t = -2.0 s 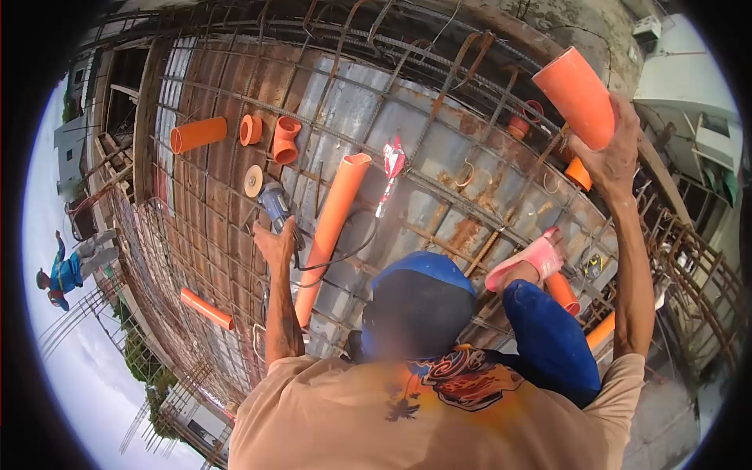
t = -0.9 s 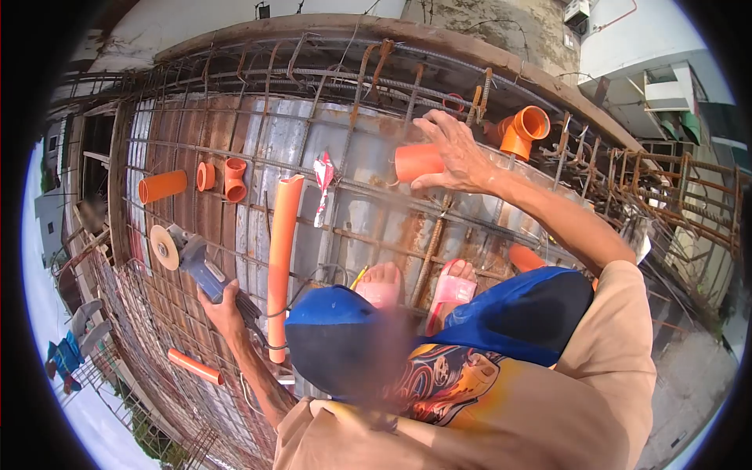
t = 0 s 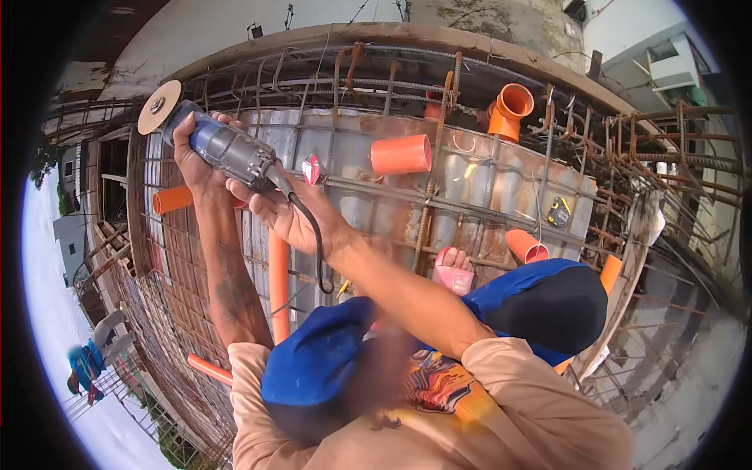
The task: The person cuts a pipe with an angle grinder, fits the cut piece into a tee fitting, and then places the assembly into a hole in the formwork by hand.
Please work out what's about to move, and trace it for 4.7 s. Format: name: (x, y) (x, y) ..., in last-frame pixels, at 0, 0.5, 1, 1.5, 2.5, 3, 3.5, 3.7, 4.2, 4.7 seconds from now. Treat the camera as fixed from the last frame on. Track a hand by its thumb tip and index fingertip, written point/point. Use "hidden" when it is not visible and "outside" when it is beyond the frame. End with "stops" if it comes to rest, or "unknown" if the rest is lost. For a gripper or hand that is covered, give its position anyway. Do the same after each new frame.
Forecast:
blue angle grinder: (217, 143) (275, 167) (326, 186) (350, 184) (354, 177) (354, 180) (329, 171) (307, 166) (352, 173) (351, 170)
short orange pipe: (401, 155) (392, 154) (378, 165) (391, 169) (394, 169) (394, 168) (382, 165) stops
left hand: (183, 125)/(204, 118) (266, 146)/(275, 149) (336, 187)/(332, 182) (364, 192)/(345, 186) (370, 188)/(348, 188) (370, 192)/(344, 186) (346, 184)/(334, 180) (324, 176)/(317, 173) (363, 185)/(345, 175) (364, 180)/(344, 176)
right hand: (280, 159)/(245, 168) (418, 175)/(414, 130) (397, 187)/(408, 149) (401, 190)/(405, 155) (403, 190)/(407, 152) (403, 188)/(406, 152) (402, 187)/(405, 146) (401, 188)/(407, 146) stops

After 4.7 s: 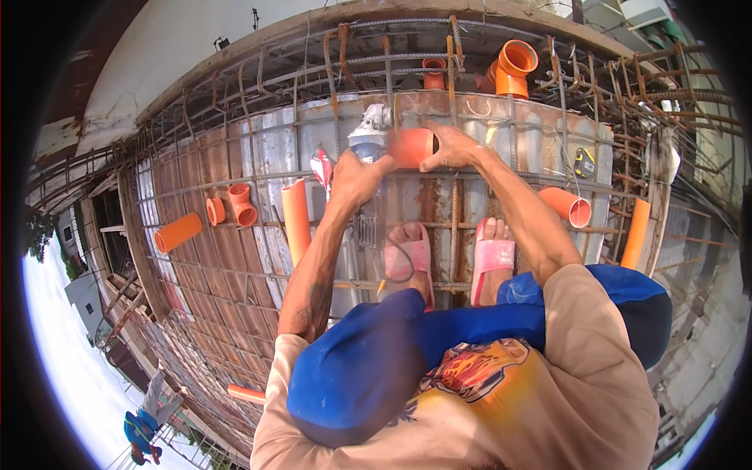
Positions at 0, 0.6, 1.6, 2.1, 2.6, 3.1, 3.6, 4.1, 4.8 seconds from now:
blue angle grinder: (369, 159) (371, 161) (352, 169) (356, 162) (360, 164) (362, 161) (362, 159) (363, 168) (348, 164)
left hand: (389, 166)/(362, 166) (391, 170)/(362, 170) (373, 180)/(353, 175) (378, 171)/(353, 168) (383, 173)/(354, 167) (382, 169)/(356, 167) (380, 166)/(364, 170) (381, 178)/(360, 177) (369, 172)/(353, 174)
right hand: (426, 169)/(424, 128) (428, 167)/(425, 132) (427, 163)/(422, 124) (422, 172)/(413, 131) (422, 171)/(413, 129) (421, 171)/(414, 130) (422, 169)/(413, 130) (423, 166)/(414, 129) (411, 154)/(410, 126)

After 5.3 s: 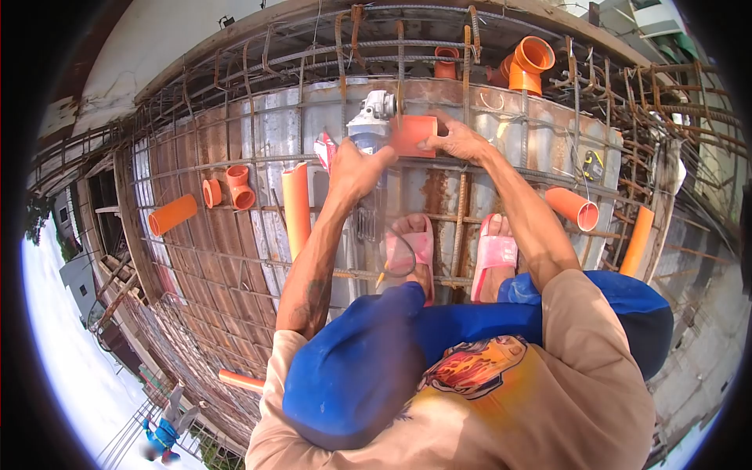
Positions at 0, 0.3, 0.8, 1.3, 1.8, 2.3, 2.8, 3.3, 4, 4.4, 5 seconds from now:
blue angle grinder: (369, 145) (371, 142) (372, 140) (371, 147) (363, 163) (354, 153) (367, 142) (368, 138) (369, 139) (369, 146) (371, 159)
left hand: (390, 157)/(362, 152) (392, 155)/(362, 151) (393, 152)/(363, 152) (388, 158)/(370, 159) (386, 174)/(357, 170) (378, 165)/(358, 163) (389, 154)/(361, 154) (388, 148)/(360, 153) (392, 147)/(367, 156) (389, 158)/(368, 163) (391, 171)/(361, 167)
right hand: (421, 147)/(425, 115) (421, 146)/(426, 114) (422, 144)/(428, 114) (421, 137)/(430, 116) (422, 122)/(424, 121) (419, 126)/(430, 110) (418, 136)/(428, 115) (419, 136)/(425, 117) (419, 132)/(431, 111) (419, 129)/(429, 115) (420, 125)/(434, 116)

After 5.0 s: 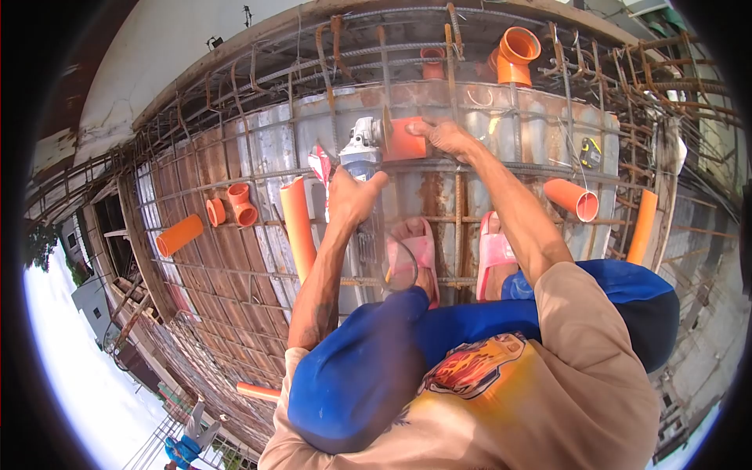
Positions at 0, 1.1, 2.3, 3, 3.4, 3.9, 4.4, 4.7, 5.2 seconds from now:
blue angle grinder: (362, 169) (293, 186) (255, 251) (280, 208) (286, 210) (291, 209) (293, 207) stops
short orange pipe: (407, 139) (352, 155) stops
orange pipe ring piece: hidden hidden hidden (324, 136) (310, 154) (309, 162) (317, 158) (313, 159) (330, 94)
left hand: (382, 179)/(353, 178) (310, 186)/(314, 183) (250, 249)/(266, 237) (286, 208)/(303, 207) (292, 210)/(298, 205) (297, 208)/(298, 203) (300, 206)/(301, 202) stops
right hand: (408, 130)/(423, 119) (381, 138)/(399, 99) (326, 198)/(330, 154) (336, 126)/(322, 129) (322, 141)/(311, 145) (313, 158)/(314, 150) (316, 165)/(323, 139) (321, 153)/(316, 148) (370, 86)/(331, 82)

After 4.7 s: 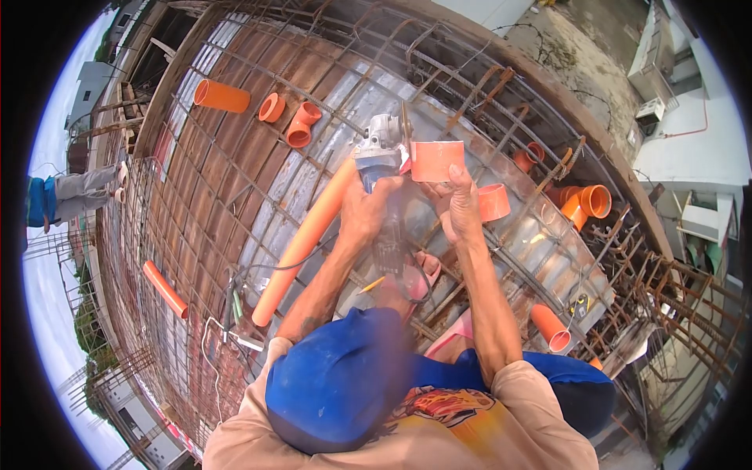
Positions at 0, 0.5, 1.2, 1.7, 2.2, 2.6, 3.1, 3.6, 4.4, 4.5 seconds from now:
orange pipe ring piece: (437, 161) (500, 136) (454, 152) (447, 152) (439, 150) (462, 151) (454, 158) (445, 159) stops
right hand: (457, 165)/(440, 152) (538, 166)/(500, 125) (446, 153)/(446, 144) (447, 155)/(445, 152) (455, 160)/(454, 158) (464, 157)/(471, 152) (441, 168)/(440, 158) (444, 164)/(440, 159) (455, 166)/(459, 165) (459, 168)/(462, 164)

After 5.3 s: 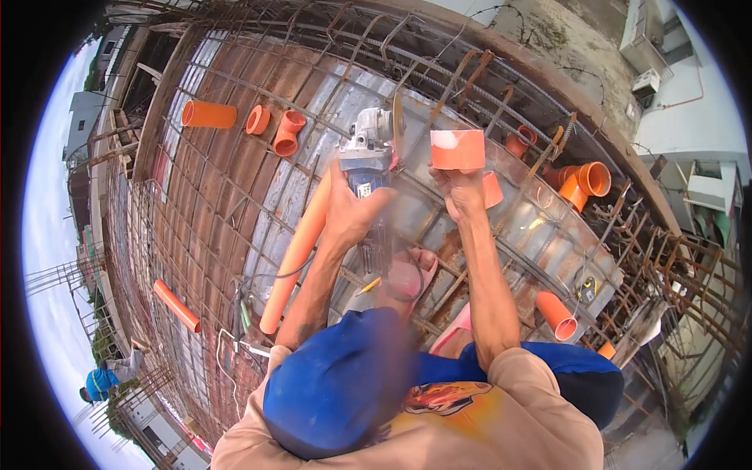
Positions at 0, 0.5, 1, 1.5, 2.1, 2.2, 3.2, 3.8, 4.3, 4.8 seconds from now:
orange pipe ring piece: (457, 149) (433, 157) (426, 160) (421, 159) (433, 161) (440, 163) (433, 160) (425, 161) (430, 161) (447, 150)
left hand: (393, 190)/(364, 159) (396, 191)/(378, 162) (389, 193)/(371, 167) (387, 193)/(369, 169) (394, 192)/(375, 165) (397, 192)/(378, 164) (397, 192)/(378, 162) (393, 195)/(371, 170) (397, 196)/(368, 163) (400, 191)/(379, 164)
right hand: (440, 157)/(446, 143) (427, 158)/(423, 155) (426, 162)/(430, 159) (440, 167)/(441, 160) (449, 167)/(454, 160) (450, 165)/(457, 159) (426, 168)/(423, 165) (439, 171)/(444, 166) (446, 176)/(450, 168) (452, 158)/(453, 158)

